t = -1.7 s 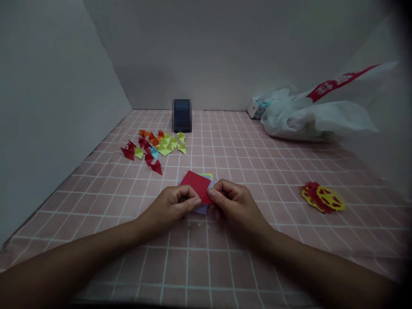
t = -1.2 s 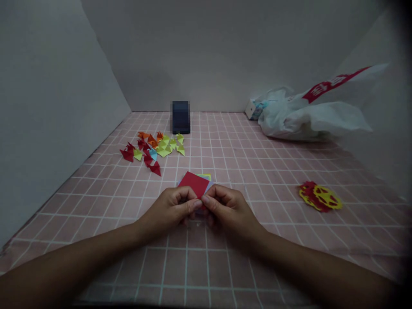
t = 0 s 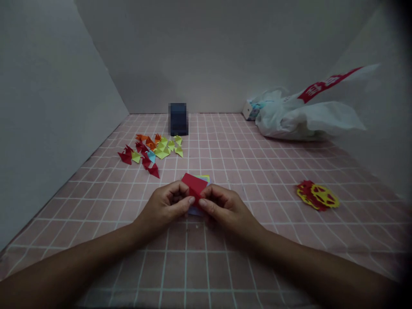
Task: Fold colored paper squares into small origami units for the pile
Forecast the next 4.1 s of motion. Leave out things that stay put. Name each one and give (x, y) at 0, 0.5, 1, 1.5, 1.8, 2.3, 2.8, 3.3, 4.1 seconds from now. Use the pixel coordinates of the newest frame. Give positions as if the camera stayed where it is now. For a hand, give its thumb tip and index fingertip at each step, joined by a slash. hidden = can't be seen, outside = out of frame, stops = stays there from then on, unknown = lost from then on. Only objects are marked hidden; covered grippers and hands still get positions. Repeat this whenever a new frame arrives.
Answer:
folded red origami paper: (196, 198) (199, 198) (198, 200) (198, 203) (197, 207) (194, 204) (196, 209) (199, 203) (198, 203)
left hand: (196, 198)/(191, 201) (196, 198)/(191, 202) (196, 203)/(193, 208) (198, 202)/(193, 207) (198, 203)/(192, 209) (194, 195)/(188, 203) (196, 197)/(190, 205) (196, 196)/(195, 211) (194, 194)/(193, 205)
right hand: (198, 199)/(202, 205) (202, 193)/(202, 202) (199, 203)/(202, 210) (199, 202)/(204, 211) (198, 207)/(204, 220) (191, 213)/(201, 223) (194, 205)/(203, 217) (200, 199)/(204, 215) (198, 199)/(204, 215)

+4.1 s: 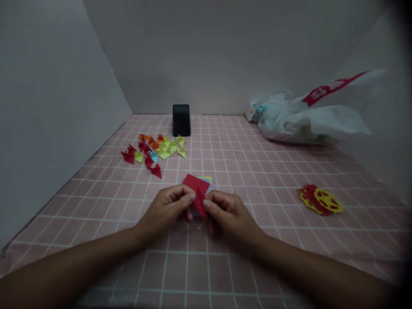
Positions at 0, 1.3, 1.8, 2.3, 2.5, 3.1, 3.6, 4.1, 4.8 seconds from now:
left hand: (197, 194)/(196, 205) (199, 198)/(192, 205) (194, 196)/(187, 205) (200, 202)/(196, 205) (201, 204)/(194, 207) (201, 214)/(198, 216) (198, 213)/(193, 218) (198, 212)/(192, 218) (196, 215)/(194, 219)
right hand: (201, 200)/(207, 216) (199, 203)/(204, 214) (196, 209)/(205, 222) (200, 202)/(206, 211) (201, 205)/(203, 207) (204, 201)/(206, 204) (203, 207)/(203, 211) (205, 206)/(202, 213) (203, 209)/(200, 213)

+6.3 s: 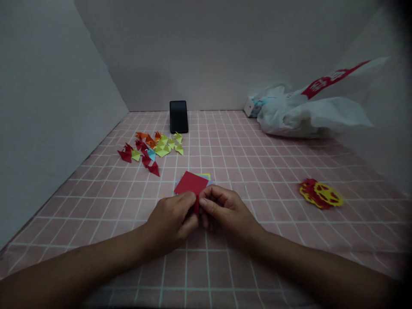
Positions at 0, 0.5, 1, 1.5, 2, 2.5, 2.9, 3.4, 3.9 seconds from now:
folded red origami paper: (197, 205) (199, 206) (198, 200) (199, 202) (196, 196) (201, 200) (204, 204) (200, 200) (203, 200)
left hand: (195, 211)/(193, 218) (193, 210)/(193, 216) (191, 203)/(195, 207) (193, 201)/(196, 205) (189, 195)/(191, 199) (191, 199)/(196, 203) (196, 205)/(200, 214) (192, 201)/(196, 205) (199, 194)/(201, 195)
right hand: (198, 200)/(202, 209) (203, 207)/(206, 211) (203, 205)/(207, 209) (205, 208)/(205, 213) (199, 204)/(201, 207) (208, 206)/(213, 214) (210, 207)/(214, 211) (202, 204)/(200, 202) (207, 198)/(208, 206)

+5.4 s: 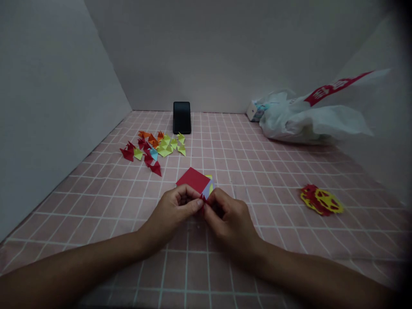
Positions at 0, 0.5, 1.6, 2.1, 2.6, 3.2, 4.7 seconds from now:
folded red origami paper: (202, 203) (201, 208) (199, 214) (199, 215) (202, 220) (201, 223) (200, 225)
left hand: (206, 201)/(201, 202) (202, 198)/(195, 201) (202, 201)/(199, 206) (202, 204)/(199, 207) (202, 210)/(198, 210) (204, 213)/(200, 216) (206, 217)/(203, 219)
right hand: (205, 206)/(207, 212) (202, 197)/(204, 208) (203, 201)/(204, 211) (203, 204)/(205, 214) stops

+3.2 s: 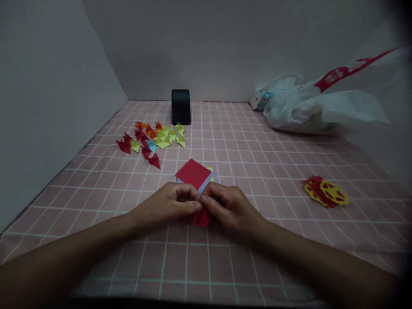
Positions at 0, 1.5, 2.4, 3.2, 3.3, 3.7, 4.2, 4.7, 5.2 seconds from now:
folded red origami paper: (202, 216) (200, 218) (198, 190) (199, 189) (199, 188) (198, 190) (200, 204) (199, 206) (202, 210)
left hand: (204, 206)/(200, 209) (206, 210)/(203, 212) (203, 194)/(201, 183) (200, 186)/(194, 186) (199, 186)/(194, 185) (198, 188)/(194, 184) (202, 196)/(196, 192) stops
right hand: (201, 198)/(207, 211) (202, 198)/(208, 210) (211, 187)/(212, 196) (208, 195)/(208, 205) (207, 196)/(207, 206) (203, 199)/(208, 213) (201, 195)/(205, 198) (201, 198)/(204, 200) (199, 200)/(203, 199)

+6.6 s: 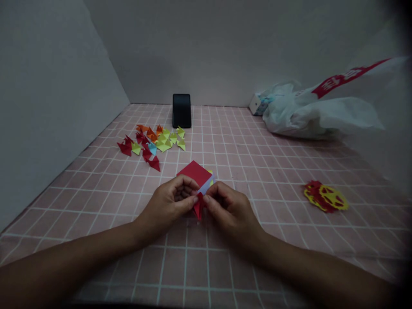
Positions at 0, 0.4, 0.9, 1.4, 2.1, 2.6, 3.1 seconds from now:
folded red origami paper: (199, 206) (196, 209) (197, 208) (197, 208) (196, 215) (201, 199) (199, 201)
right hand: (205, 196)/(206, 205) (200, 198)/(204, 202) (197, 203)/(203, 204) (202, 196)/(204, 203) (200, 200)/(207, 205) (210, 194)/(212, 202) (206, 201)/(204, 202)

